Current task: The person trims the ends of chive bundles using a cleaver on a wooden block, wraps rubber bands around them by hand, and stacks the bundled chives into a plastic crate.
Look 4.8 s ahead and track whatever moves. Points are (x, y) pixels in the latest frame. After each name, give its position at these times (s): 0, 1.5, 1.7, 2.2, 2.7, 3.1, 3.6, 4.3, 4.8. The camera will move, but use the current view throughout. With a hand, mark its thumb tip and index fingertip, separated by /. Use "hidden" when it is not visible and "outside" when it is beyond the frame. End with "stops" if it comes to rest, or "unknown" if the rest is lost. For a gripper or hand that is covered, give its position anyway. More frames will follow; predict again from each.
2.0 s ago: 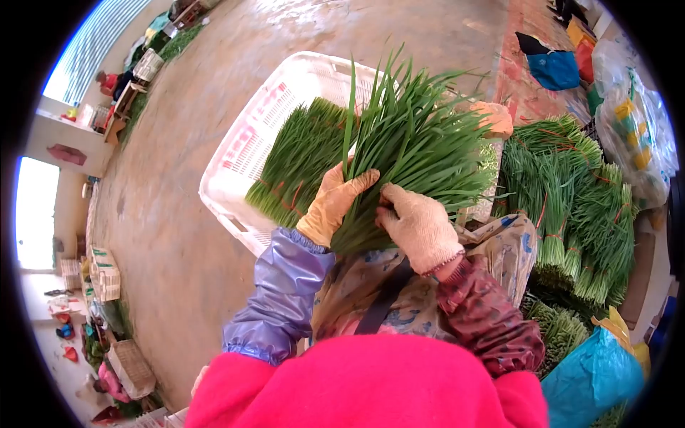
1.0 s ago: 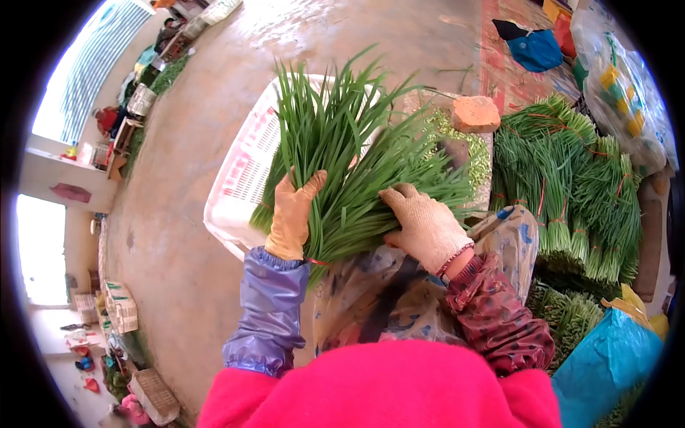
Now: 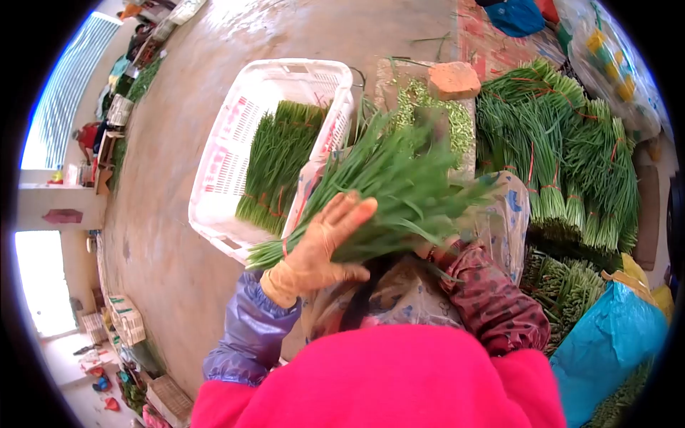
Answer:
chive bundle tied with red band: (369, 198) (378, 207) (377, 208) (381, 209) (384, 210) (379, 210) (382, 212) (391, 210) (381, 208)
left hand: (360, 264)/(367, 203) (357, 191)/(348, 156) (358, 192)/(349, 156) (364, 200)/(354, 155) (367, 201)/(355, 159) (368, 201)/(353, 158) (367, 201)/(353, 157) (375, 224)/(379, 159) (370, 214)/(372, 153)
right hand: (399, 227)/(393, 197) (404, 253)/(411, 238) (401, 240)/(408, 230) (499, 187)/(500, 189) (422, 250)/(430, 244) (425, 222)/(435, 222) (433, 214)/(439, 213) (455, 204)/(457, 179) (417, 232)/(421, 219)

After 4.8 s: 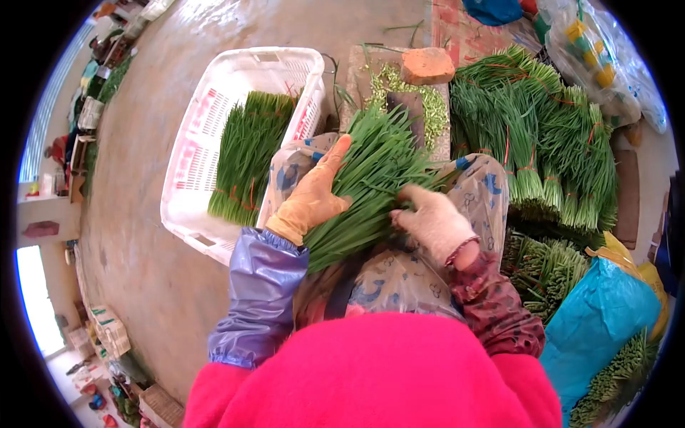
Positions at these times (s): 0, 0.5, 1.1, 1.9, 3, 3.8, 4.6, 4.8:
chive bundle tied with red band: (359, 193) (357, 193) (364, 200) (317, 190) (338, 208) (284, 209) (253, 178) (265, 166)
left hand: (347, 199)/(347, 136) (330, 185)/(325, 126) (343, 187)/(333, 137) (303, 173)/(296, 145) (365, 238)/(362, 174) (268, 238)/(273, 219) (239, 164)/(226, 144) (281, 169)/(252, 139)
right hand: (397, 215)/(400, 202) (483, 157)/(484, 150) (361, 220)/(368, 209) (358, 232)/(359, 191) (471, 169)/(486, 138) (369, 230)/(355, 199) (383, 180)/(382, 171) (298, 164)/(298, 138)

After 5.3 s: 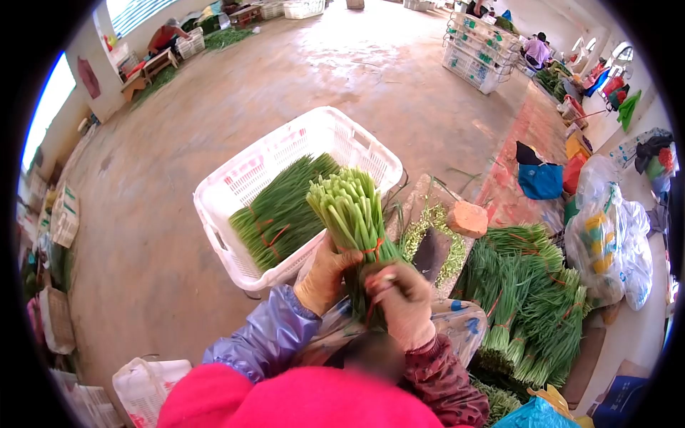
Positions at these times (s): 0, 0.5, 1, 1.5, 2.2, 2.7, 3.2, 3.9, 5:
chive bundle tied with red band: (362, 241) (330, 233) (347, 250) (321, 250) (319, 236) (366, 245) (381, 257) (533, 255) hidden
left hand: (365, 254)/(356, 219) (284, 200)/(335, 184) (286, 203)/(312, 188) (258, 215)/(279, 188) (287, 239)/(332, 203) (343, 280)/(384, 225) (362, 290)/(405, 226) (412, 282)/(432, 247) (387, 287)/(394, 272)
right hand: (385, 275)/(381, 273) (375, 305)/(394, 261) (396, 316)/(400, 299) (435, 305)/(436, 302) (420, 299)/(420, 301) (430, 221)/(432, 194) (496, 196)/(502, 185) (517, 262)/(551, 246) unknown

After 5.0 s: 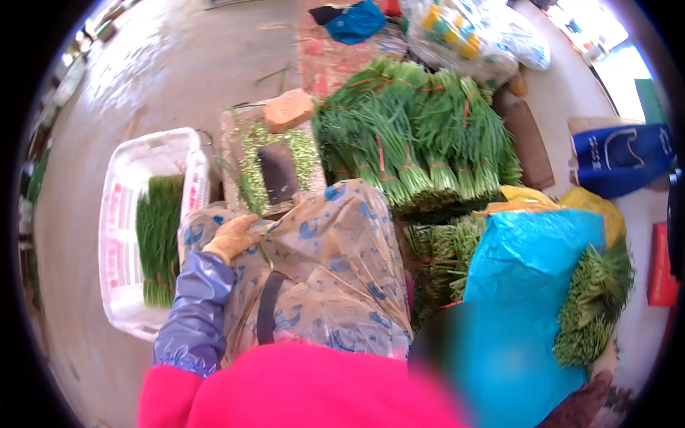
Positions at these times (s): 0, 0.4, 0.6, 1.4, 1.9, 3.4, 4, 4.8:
chive bundle tied with red band: (405, 155) (405, 155) (405, 155) (381, 128) (207, 186) (207, 192) (204, 192) (201, 196)
cleaver with dark blade: (278, 172) (278, 172) (278, 172) (278, 172) (278, 172) (288, 155) (280, 164) (265, 144)
left hand: (260, 237)/(257, 218) (258, 241)/(258, 220) (254, 244)/(254, 219) (260, 236)/(260, 205) (220, 192)/(228, 143) (272, 186)/(252, 147) (269, 187)/(251, 151) (260, 185)/(253, 161)
right hand: (602, 352)/(610, 335) (525, 150)/(527, 131) (430, 155)/(442, 141) (398, 135)/(400, 139) (252, 148)/(242, 161) (304, 179)/(311, 178) (298, 186)/(305, 186) (286, 166)/(286, 168)

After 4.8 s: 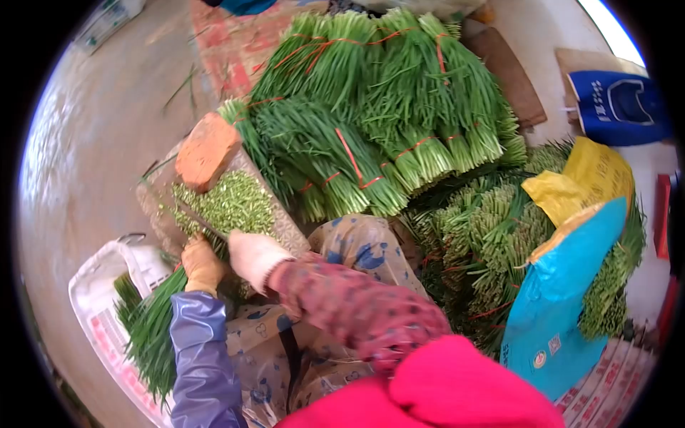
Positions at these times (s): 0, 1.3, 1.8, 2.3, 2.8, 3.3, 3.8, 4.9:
chive bundle tied with red band: (171, 310) (194, 333) (216, 391) outside (194, 400) (194, 408) (209, 400) (272, 401)
cleaver with dark blade: (200, 219) (240, 224) stops
left hand: (222, 260)/(198, 236) (117, 354)/(136, 300) outside/(172, 376) outside (187, 427)/(170, 409) outside/(175, 408) (180, 419)/(168, 401) outside
right hand: (241, 250)/(241, 248) (237, 327)/(227, 337) outside/(220, 406) outside (258, 333)/(254, 337) outside/(285, 421) (260, 408)/(247, 397) (259, 382)/(231, 375)

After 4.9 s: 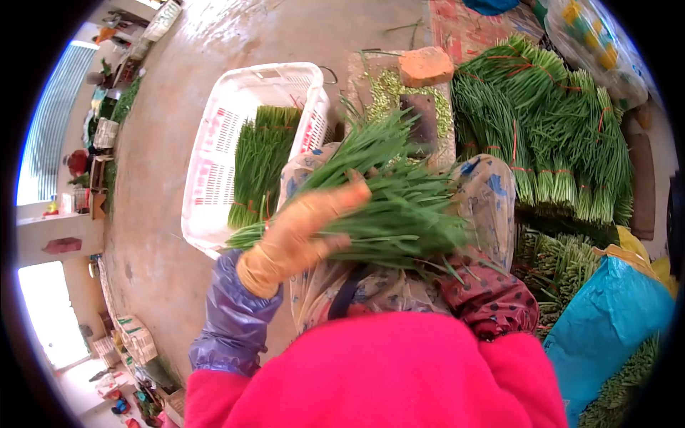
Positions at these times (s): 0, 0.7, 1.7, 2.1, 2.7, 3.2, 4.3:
chive bundle tied with red band: (369, 203) (369, 190) (347, 179) (348, 175) (338, 188) (337, 187) (316, 223)
left hand: (341, 248)/(363, 188) (336, 167)/(323, 141) (327, 165)/(313, 143) (331, 168)/(317, 145) (334, 167)/(318, 149) (319, 159)/(312, 144) (310, 267)/(292, 233)
right hand: (359, 201)/(345, 178) (474, 154)/(482, 132) (370, 180)/(371, 180) (350, 179)/(348, 164) (392, 144)/(388, 148) (363, 218)/(374, 200) (365, 237)/(357, 197)

